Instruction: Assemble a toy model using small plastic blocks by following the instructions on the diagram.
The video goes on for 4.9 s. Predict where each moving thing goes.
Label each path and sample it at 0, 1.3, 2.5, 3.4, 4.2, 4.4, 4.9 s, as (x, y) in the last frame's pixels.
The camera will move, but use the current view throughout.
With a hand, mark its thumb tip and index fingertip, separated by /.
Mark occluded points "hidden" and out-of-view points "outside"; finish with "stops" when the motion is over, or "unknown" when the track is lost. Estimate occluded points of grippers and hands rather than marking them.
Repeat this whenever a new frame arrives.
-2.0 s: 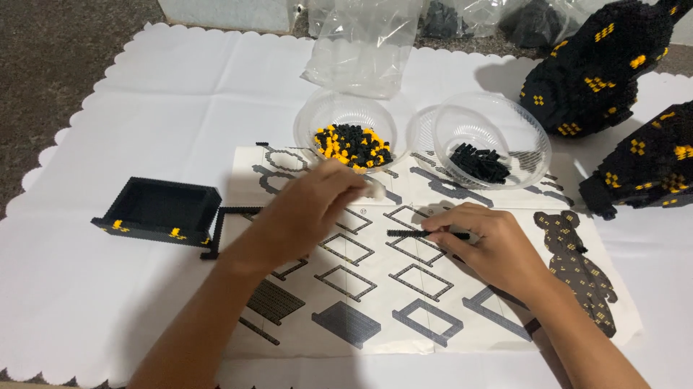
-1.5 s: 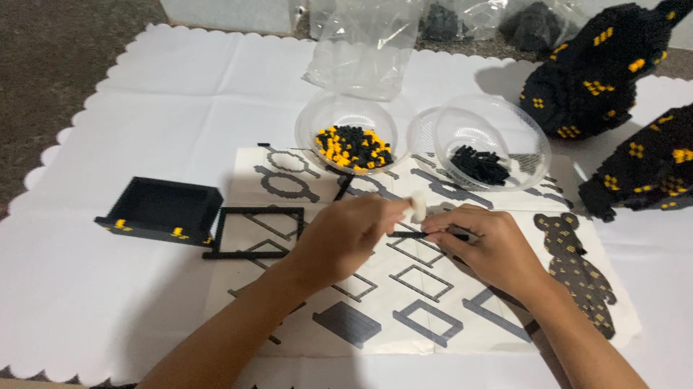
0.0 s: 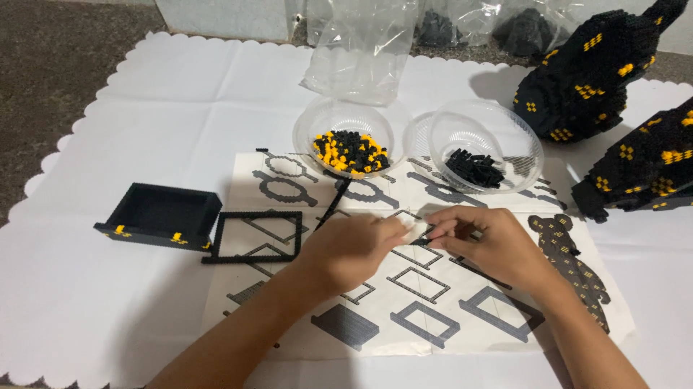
long black block strip: (424, 241) (427, 240) (437, 203) (422, 211) (413, 201) (420, 212) (423, 212)
left hand: (399, 234)/(390, 248) (412, 233)/(412, 236) (332, 199)/(337, 204) (381, 218)/(380, 213) (368, 206)/(370, 199) (377, 211)/(379, 204) (385, 212)/(385, 205)
right hand: (436, 246)/(427, 230) (434, 245)/(424, 218) (488, 206)/(486, 180) (471, 213)/(471, 189) (460, 226)/(452, 182) (464, 224)/(449, 186) (454, 221)/(445, 205)

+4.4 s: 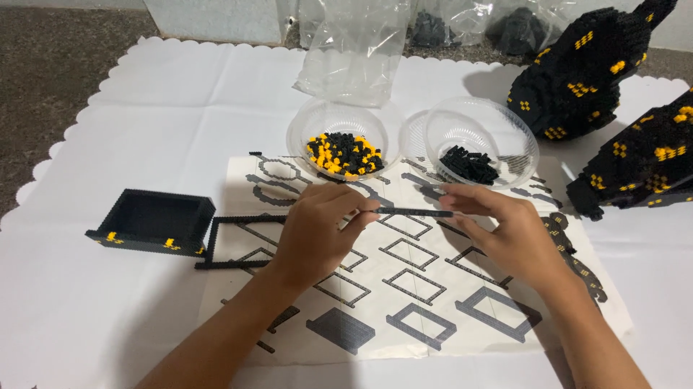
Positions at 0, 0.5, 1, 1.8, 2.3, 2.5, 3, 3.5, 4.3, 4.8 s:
small white plastic mallet: hidden hidden (339, 201) (277, 190) stops
long black block strip: (415, 212) (418, 212) (411, 214) (411, 225) (418, 244) stops
small black block: hidden hidden hidden hidden hidden hidden hidden (445, 214) (387, 205) (384, 203)
clear plastic bowl of black blocks: (482, 145) (482, 145) (482, 145) (481, 149) (479, 150) (479, 151) (473, 157) stops
left hand: (372, 212)/(374, 205) (380, 213)/(379, 206) (337, 184)/(329, 176) (373, 231)/(374, 235) (376, 245)/(380, 251) (375, 244)/(382, 251) (375, 243)/(380, 251) (391, 234)/(404, 214) (379, 209)/(386, 199) (376, 205)/(382, 198)
right hand: (459, 223)/(444, 186) (449, 220)/(440, 204) (450, 221)/(440, 207) (475, 198)/(468, 186) (470, 196)/(472, 181) (469, 201)/(472, 186) (466, 204)/(467, 193) (451, 224)/(456, 210) (407, 244)/(402, 221) (408, 255)/(403, 231)

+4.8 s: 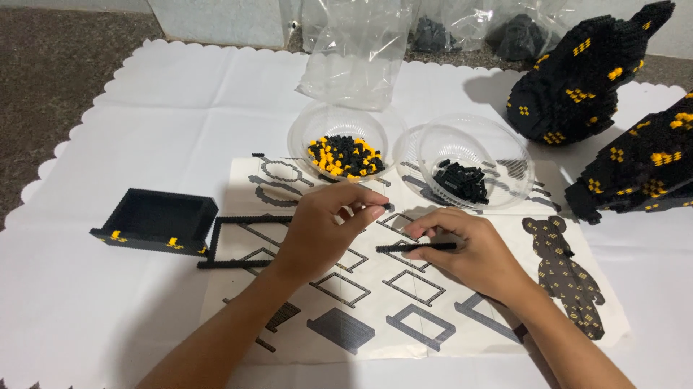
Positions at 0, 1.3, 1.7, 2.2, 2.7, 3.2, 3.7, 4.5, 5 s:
long black block strip: (417, 247) (478, 169) (470, 182) (463, 185) (455, 189) (452, 190) (454, 188) (437, 209) (458, 186)
small black block: (387, 206) (369, 190) (372, 192) (368, 195) (368, 193) (372, 196) stops
left hand: (379, 208)/(385, 201) (364, 189)/(374, 183) (371, 195)/(378, 188) (375, 202)/(376, 186) (374, 202)/(381, 186) (374, 201)/(382, 186) (373, 202)/(377, 187) (380, 208)/(384, 198) (375, 205)/(380, 198)
right hand: (410, 257)/(405, 234) (489, 188)/(500, 169) (482, 201)/(491, 175) (475, 201)/(485, 180) (467, 206)/(471, 189) (466, 208)/(469, 187) (472, 203)/(475, 183) (455, 226)/(452, 198) (479, 201)/(481, 183)

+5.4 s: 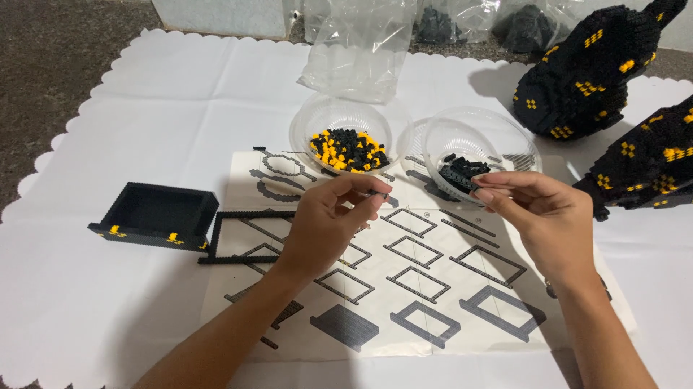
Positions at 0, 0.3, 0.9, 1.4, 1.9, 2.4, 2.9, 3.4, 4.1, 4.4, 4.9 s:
small white plastic mallet: (285, 186) (285, 186) (285, 186) (285, 186) (285, 186) (285, 186) (285, 186) (330, 205) (383, 235) (391, 221) (380, 233)
long black block strip: (461, 183) (455, 192) (442, 219) (441, 219) (439, 220) (436, 222) (431, 225) (419, 243) (422, 244) (420, 242) (429, 242)
small black block: (379, 194) (381, 198) (405, 211) (404, 212) (404, 214) (402, 214) hidden hidden hidden hidden hidden
left hand: (380, 198)/(389, 194) (383, 200)/(389, 198) (396, 215)/(405, 208) (397, 214)/(406, 210) (395, 215)/(403, 211) (395, 218)/(400, 211) (389, 220)/(397, 209) (323, 203)/(327, 192) (369, 233)/(367, 251) (377, 220)/(393, 221) (360, 237)/(370, 238)
right hand: (483, 196)/(486, 179) (474, 201)/(475, 189) (449, 227)/(447, 211) (448, 227)/(445, 212) (447, 227)/(444, 215) (443, 231)/(441, 215) (439, 234)/(435, 215) (425, 243)/(409, 236) (425, 246)/(411, 236) (422, 245)/(410, 232) (457, 249)/(437, 236)

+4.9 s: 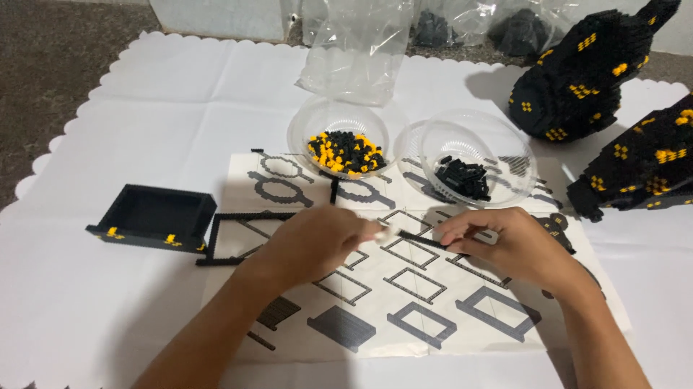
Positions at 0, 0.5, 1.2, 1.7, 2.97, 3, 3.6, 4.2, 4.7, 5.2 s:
small white plastic mallet: (380, 232) (385, 221) (396, 214) (402, 219) (411, 231) (412, 227) (424, 226) (405, 230) (414, 220) (412, 225)
long black block strip: (428, 242) (426, 243) (418, 241) (414, 241) (420, 246) (416, 244) (421, 243) (420, 242) (412, 242) (402, 251)
left hand: (359, 237)/(369, 238) (350, 230)/(372, 228) (376, 218)/(398, 207) (388, 222)/(391, 234) (396, 236)/(408, 226) (396, 233)/(409, 223) (404, 232)/(423, 218) (392, 231)/(401, 239) (397, 221)/(411, 221) (398, 220)/(402, 222)
right hand: (455, 249)/(435, 236) (464, 258)/(471, 256) (455, 255)/(467, 252) (448, 252)/(448, 250) (442, 249)/(442, 247) stops

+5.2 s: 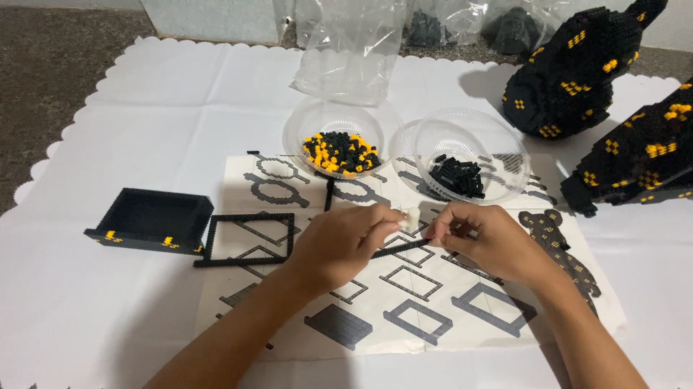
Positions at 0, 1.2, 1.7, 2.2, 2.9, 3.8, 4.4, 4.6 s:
small white plastic mallet: (404, 221) (416, 233) (407, 220) (284, 160) (249, 204) stops
long black block strip: (398, 249) (409, 246) (403, 243) (390, 232) (413, 213) (418, 197) stops
left hand: (392, 218)/(397, 220) (408, 232)/(407, 238) (394, 226)/(398, 222) (285, 152)/(282, 154) (372, 215)/(373, 195) (369, 206)/(376, 190) (364, 197)/(368, 187) (364, 197)/(368, 186)
right hand: (440, 242)/(434, 240) (438, 243)/(435, 240) (448, 239)/(438, 239) (439, 233)/(434, 214) (465, 204)/(482, 200) (482, 197)/(497, 192) (477, 200)/(490, 194) (478, 200)/(490, 193)

